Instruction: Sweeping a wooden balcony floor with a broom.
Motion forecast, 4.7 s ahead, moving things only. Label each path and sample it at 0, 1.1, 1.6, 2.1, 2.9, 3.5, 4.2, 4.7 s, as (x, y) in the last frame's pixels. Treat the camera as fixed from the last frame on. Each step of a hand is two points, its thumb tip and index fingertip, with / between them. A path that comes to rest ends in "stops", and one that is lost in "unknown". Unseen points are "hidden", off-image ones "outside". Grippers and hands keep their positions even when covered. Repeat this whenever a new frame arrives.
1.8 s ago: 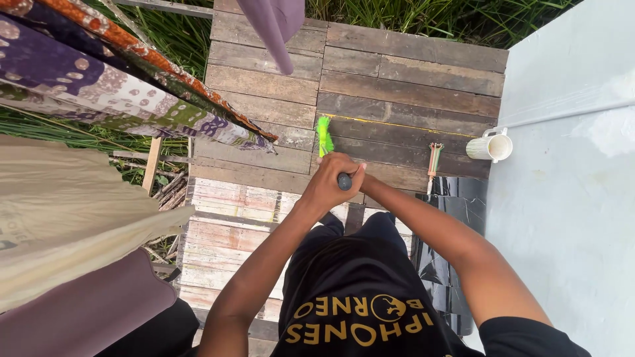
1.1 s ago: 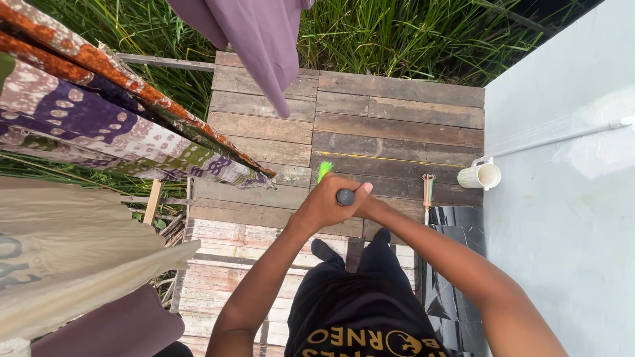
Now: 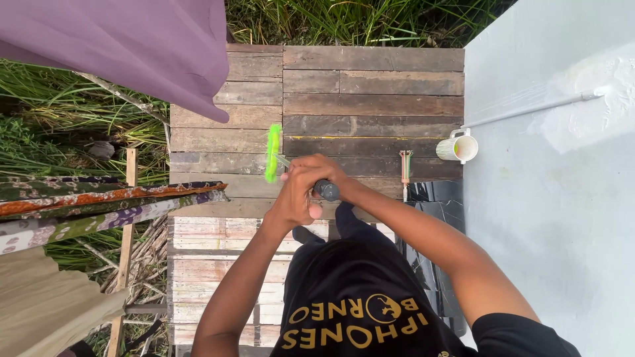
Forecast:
green-bristled broom with gray handle: (280, 159) (334, 57) (366, 94) (275, 25) (274, 6) outside outside (560, 0)
left hand: (338, 207)/(332, 185) (393, 146)/(383, 136) (362, 103)/(371, 100) (314, 83)/(319, 80) (312, 63)/(308, 64) outside outside outside
right hand: (299, 193)/(295, 176) (336, 107)/(342, 102) (340, 116)/(342, 110) (285, 69)/(291, 70) (279, 43)/(286, 44) (368, 8)/outside (470, 3)/(467, 13) outside/(497, 15)

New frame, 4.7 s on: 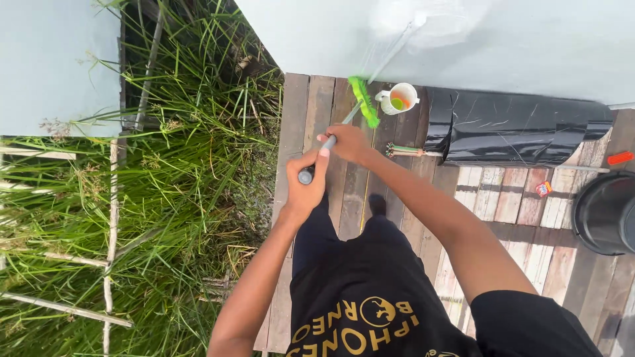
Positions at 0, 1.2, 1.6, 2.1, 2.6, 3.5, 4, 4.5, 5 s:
green-bristled broom with gray handle: (352, 114) (370, 121) (401, 211) (469, 292) (460, 333) (513, 282) (590, 294) (574, 291) outside
left hand: (325, 151)/(318, 167) (368, 168)/(348, 166) (413, 289)/(395, 272) outside/(450, 342) outside (548, 333)/(540, 325) outside/(612, 351) (586, 337)/(585, 325) outside
right hand: (318, 142)/(331, 143) (337, 127)/(341, 135) (362, 206)/(365, 210) (409, 244)/(413, 250) (410, 275)/(412, 270) (450, 258)/(456, 254) (505, 258)/(505, 263) (512, 251)/(510, 254) (534, 321)/(530, 329)

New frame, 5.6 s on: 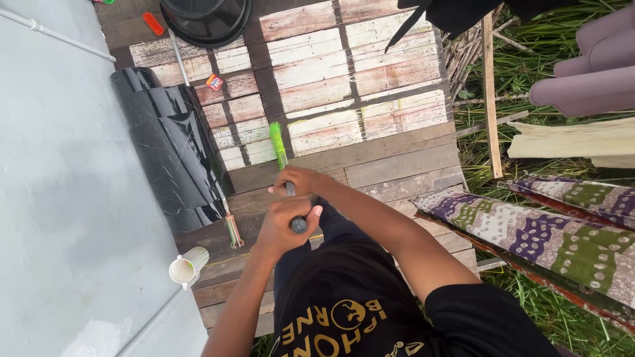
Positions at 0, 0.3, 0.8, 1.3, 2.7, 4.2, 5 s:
green-bristled broom with gray handle: (282, 159) (390, 127) (357, 103) (354, 108) (407, 100) (178, 57) (225, 22)
left hand: (319, 210)/(301, 220) (363, 182)/(358, 185) (330, 156)/(323, 171) (371, 152)/(354, 155) (336, 135)/(341, 148) (134, 93)/(130, 114) (206, 30)/(203, 57)
right hand: (275, 195)/(282, 189) (357, 165)/(370, 161) (322, 158)/(325, 148) (342, 149)/(344, 147) (367, 135)/(374, 133) (186, 113)/(210, 111) (233, 83)/(240, 81)

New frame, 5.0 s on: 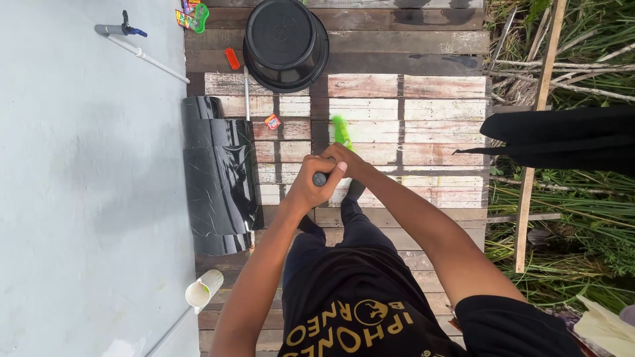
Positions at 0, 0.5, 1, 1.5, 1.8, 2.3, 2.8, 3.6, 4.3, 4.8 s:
green-bristled broom with gray handle: (341, 135) (294, 135) (427, 104) (345, 98) (386, 93) (426, 65) (305, 69) (378, 46) (392, 23) outside
left hand: (343, 165)/(332, 183) (373, 150)/(360, 161) (404, 98)/(392, 117) (431, 108)/(415, 122) (446, 119)/(436, 127) (435, 92)/(411, 114) (405, 68)/(383, 89) (386, 50)/(370, 68) (445, 39)/(425, 56) outside
right hand: (321, 169)/(328, 168) (296, 150)/(305, 152) (371, 125)/(376, 122) (361, 117)/(371, 120) (371, 121)/(387, 126) (376, 89)/(387, 111) (311, 107)/(309, 102) (347, 92)/(350, 90) (371, 72)/(373, 74) (395, 23)/(399, 37)

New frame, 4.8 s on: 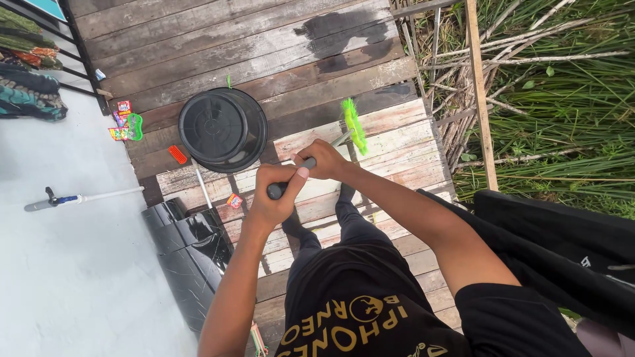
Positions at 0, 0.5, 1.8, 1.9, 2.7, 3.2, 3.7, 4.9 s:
green-bristled broom with gray handle: (343, 138) (345, 131) (423, 113) (439, 113) (296, 142) (320, 93) (188, 120) (134, 81)
left hand: (302, 173)/(296, 183) (380, 181)/(360, 188) (411, 141)/(396, 156) (404, 141)/(395, 154) (372, 133)/(362, 146) (328, 123)/(323, 148) (255, 144)/(256, 162) (152, 125)/(143, 146)
right hand: (294, 160)/(304, 166) (325, 161)/(333, 165) (385, 138)/(392, 140) (389, 136)/(399, 142) (319, 157)/(318, 157) (306, 125)/(320, 132) (216, 135)/(222, 128) (138, 125)/(164, 119)

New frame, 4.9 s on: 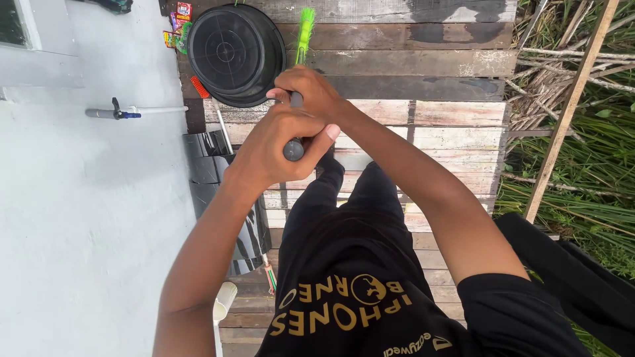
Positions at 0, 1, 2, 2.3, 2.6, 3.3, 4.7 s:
green-bristled broom with gray handle: (302, 55) (420, 25) (465, 114) (361, 77) (308, 40) outside outside
left hand: (335, 134)/(312, 152) (481, 143)/(441, 150) (438, 169)/(413, 173) (424, 189)/(397, 186) (392, 141)/(377, 134) outside outside
right hand: (269, 94)/(296, 93) (393, 49)/(407, 63) (407, 122)/(414, 130) (348, 120)/(360, 126) (307, 103)/(321, 104) outside outside

